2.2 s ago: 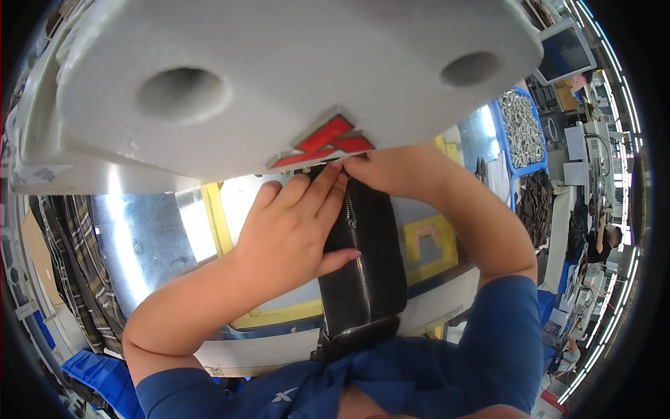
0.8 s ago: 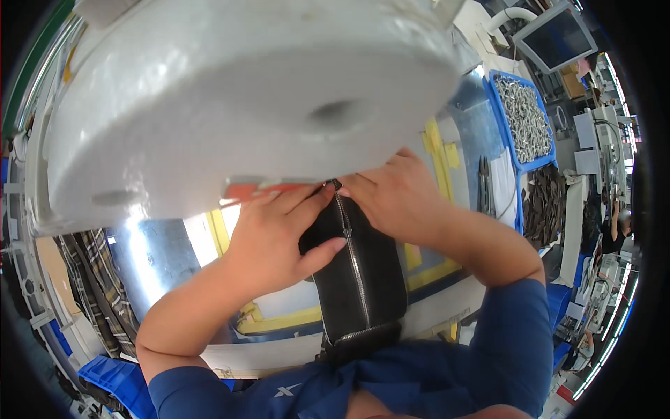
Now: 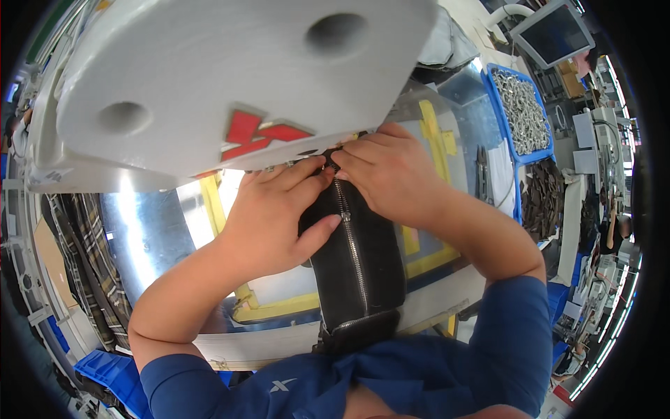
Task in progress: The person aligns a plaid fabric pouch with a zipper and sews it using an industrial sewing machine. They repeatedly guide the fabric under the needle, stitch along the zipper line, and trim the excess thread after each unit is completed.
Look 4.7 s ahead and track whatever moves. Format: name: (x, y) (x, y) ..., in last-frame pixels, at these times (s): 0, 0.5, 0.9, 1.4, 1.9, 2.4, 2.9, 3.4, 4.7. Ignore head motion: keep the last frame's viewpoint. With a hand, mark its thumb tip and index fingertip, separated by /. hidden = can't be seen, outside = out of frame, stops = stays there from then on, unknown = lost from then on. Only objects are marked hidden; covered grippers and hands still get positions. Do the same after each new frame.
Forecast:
black zippered bag panel with end pocket: (354, 251) (325, 252) (325, 252) (324, 255) (328, 262) (328, 268) (329, 267) (329, 268) (340, 263)
left hand: (327, 223)/(325, 175) (307, 208)/(298, 171) (314, 213)/(301, 172) (324, 226)/(299, 166) (331, 242)/(294, 162) (332, 249)/(292, 164) (325, 240)/(295, 159) (329, 244)/(296, 157) (325, 235)/(324, 200)
right hand: (353, 175)/(343, 161) (328, 172)/(322, 162) (333, 177)/(329, 167) (324, 185)/(320, 158) (318, 220)/(321, 156) (316, 218)/(321, 156) (317, 218)/(321, 153) (316, 216)/(320, 152) (431, 73)/(431, 67)

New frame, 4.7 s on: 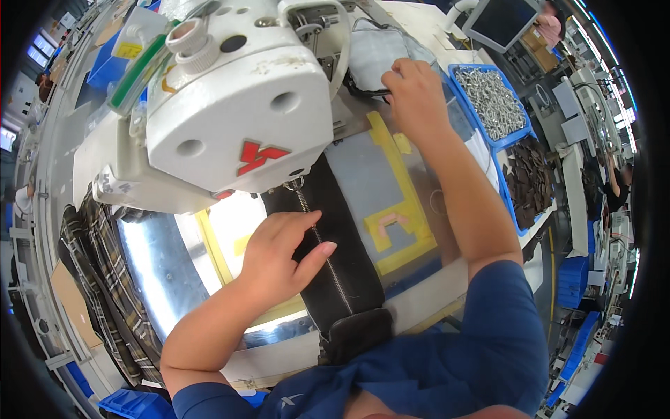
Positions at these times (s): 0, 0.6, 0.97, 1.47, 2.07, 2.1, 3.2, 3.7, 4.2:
small zippered pouch with gray backing: (379, 58) (318, 233) (318, 250) (314, 251) (321, 259) (321, 259) (310, 235) (299, 226) (289, 220)
left hand: (324, 245)/(317, 215) (312, 259)/(303, 207) (286, 228)/(281, 211) (281, 250)/(286, 245) (289, 229)/(284, 224) (289, 229)/(284, 224) (270, 193)/(263, 179) (262, 190)/(255, 173) (262, 182)/(255, 163)
right hand: (391, 90)/(390, 84) (334, 222)/(320, 194) (329, 216)/(323, 206) (337, 238)/(330, 231) (318, 217)/(320, 208) (318, 216)/(320, 207) (303, 171)/(312, 170) (303, 167)/(309, 163) (299, 165)/(303, 159)

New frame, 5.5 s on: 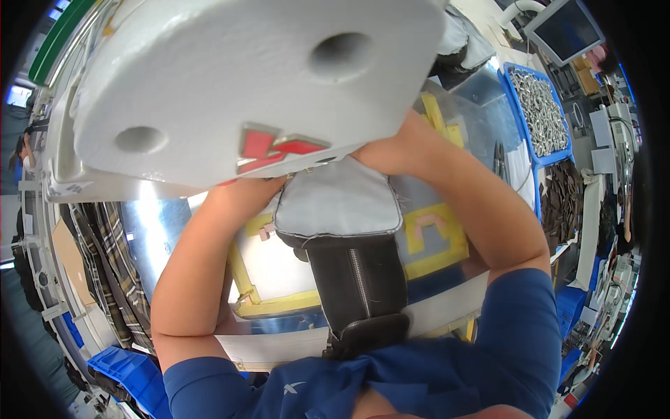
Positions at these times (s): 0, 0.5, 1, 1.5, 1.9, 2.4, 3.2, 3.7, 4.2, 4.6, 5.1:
black zippered bag panel with end pocket: (356, 264) (356, 264) (356, 264) (356, 264) (356, 264) (356, 264) (356, 264) (356, 264) (356, 264) (362, 267) (375, 268)
small zippered pouch with gray backing: (337, 199) (337, 201) (340, 202) (336, 206) (351, 212) (337, 214) (334, 213) (332, 214) (347, 207) (338, 208) (370, 224)
left hand: (285, 172)/(280, 152) (281, 175)/(279, 152) (292, 172)/(287, 153) (273, 215)/(263, 182) (315, 259)/(346, 197) (298, 253)/(330, 198) (310, 262)/(320, 204) (311, 266)/(313, 213) (325, 269)/(342, 208) (344, 329)/(373, 304) (359, 359)/(379, 350)
right hand: (345, 137)/(349, 136) (347, 138)/(351, 138) (349, 137)/(355, 135) (348, 139)/(354, 135) (347, 137)/(359, 133) (342, 143)/(342, 141) (343, 149)/(334, 141) (341, 151)/(342, 148) (353, 133)/(363, 135) (362, 147)/(368, 137) (419, 229)/(420, 213)

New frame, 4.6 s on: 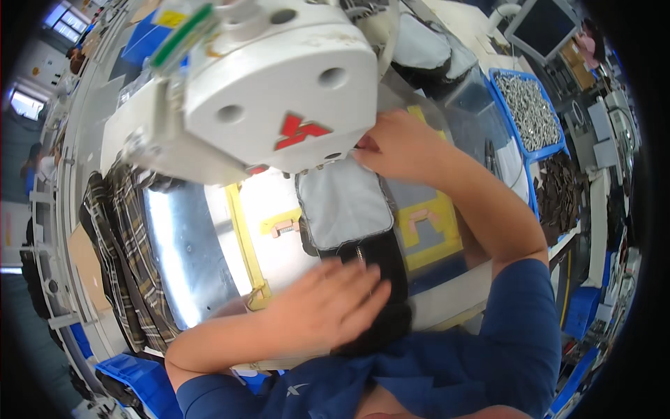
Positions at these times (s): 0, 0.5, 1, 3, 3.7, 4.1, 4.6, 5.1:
black zippered bag panel with end pocket: (366, 255) (381, 249) (500, 253) hidden hidden (541, 273) stops
small zippered pouch with gray backing: (343, 204) (368, 210) (604, 222) hidden hidden (592, 281) (592, 281) hidden
black zippered panel with plaid lining: hidden (135, 283) hidden (136, 254) hidden hidden hidden (390, 294)
left hand: (355, 318)/(379, 290) (371, 356)/(390, 345) (348, 339)/(355, 337) (165, 276)/(157, 275) (146, 262)/(147, 240) (433, 236)/(440, 200) (445, 253)/(444, 202) (333, 244)/(316, 193)
right hand: (362, 155)/(367, 147) (417, 222)/(416, 207) (599, 191)/(597, 185) unknown

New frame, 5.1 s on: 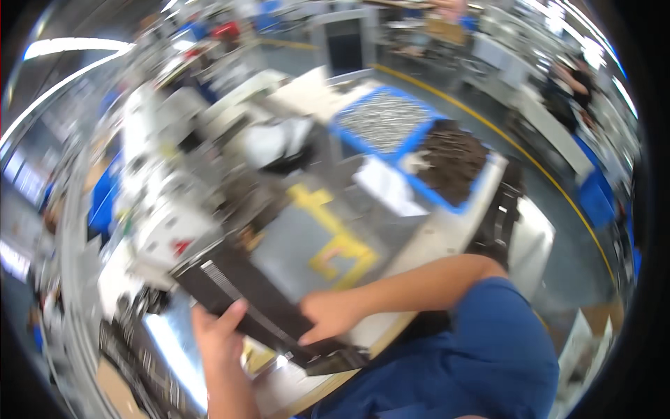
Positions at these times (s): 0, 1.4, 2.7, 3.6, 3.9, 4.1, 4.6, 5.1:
black zippered panel with plaid lining: (262, 312) (271, 308) (268, 315) (264, 333) (270, 343) (275, 342) (259, 332) (258, 332)
small white label: hidden (296, 319) (285, 335) (310, 350) (285, 333) (264, 331) (259, 340) (259, 346)
left hand: (241, 303)/(223, 278) (280, 332)/(262, 314) (274, 349)/(282, 352) (278, 354)/(284, 361) (260, 347)/(260, 343) (272, 350)/(263, 344) (253, 351)/(246, 340) (251, 346)/(249, 336)
right hand: (301, 344)/(303, 328) (260, 316)/(258, 304) (262, 321)/(245, 305) (287, 331)/(288, 322) (281, 333)/(269, 324) (279, 331)/(272, 321) (284, 337)/(271, 329) (280, 338)/(269, 336)

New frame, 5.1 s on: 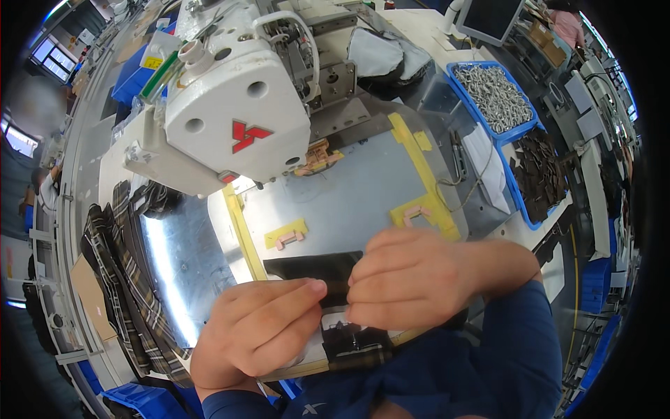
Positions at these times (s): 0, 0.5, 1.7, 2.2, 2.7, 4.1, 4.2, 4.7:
black zippered panel with plaid lining: (335, 299) (341, 291) (356, 256) (356, 248) (360, 248) (356, 248) (358, 251) (353, 253)
small white label: (331, 318) (323, 335) hidden hidden hidden hidden hidden hidden
left hand: (309, 310)/(324, 302) (329, 320)/(329, 310) (332, 223)/(304, 198) (352, 266)/(324, 189) (353, 269)/(328, 189) (349, 267)/(323, 189) (347, 268)/(318, 191) (343, 265)/(317, 187)
right hand: (366, 315)/(353, 309) (369, 317)/(359, 305) (339, 181)/(353, 179) (340, 181)/(347, 165) (339, 228)/(335, 193) (355, 214)/(354, 182) (404, 164)/(410, 143) (520, 195)/(519, 182)

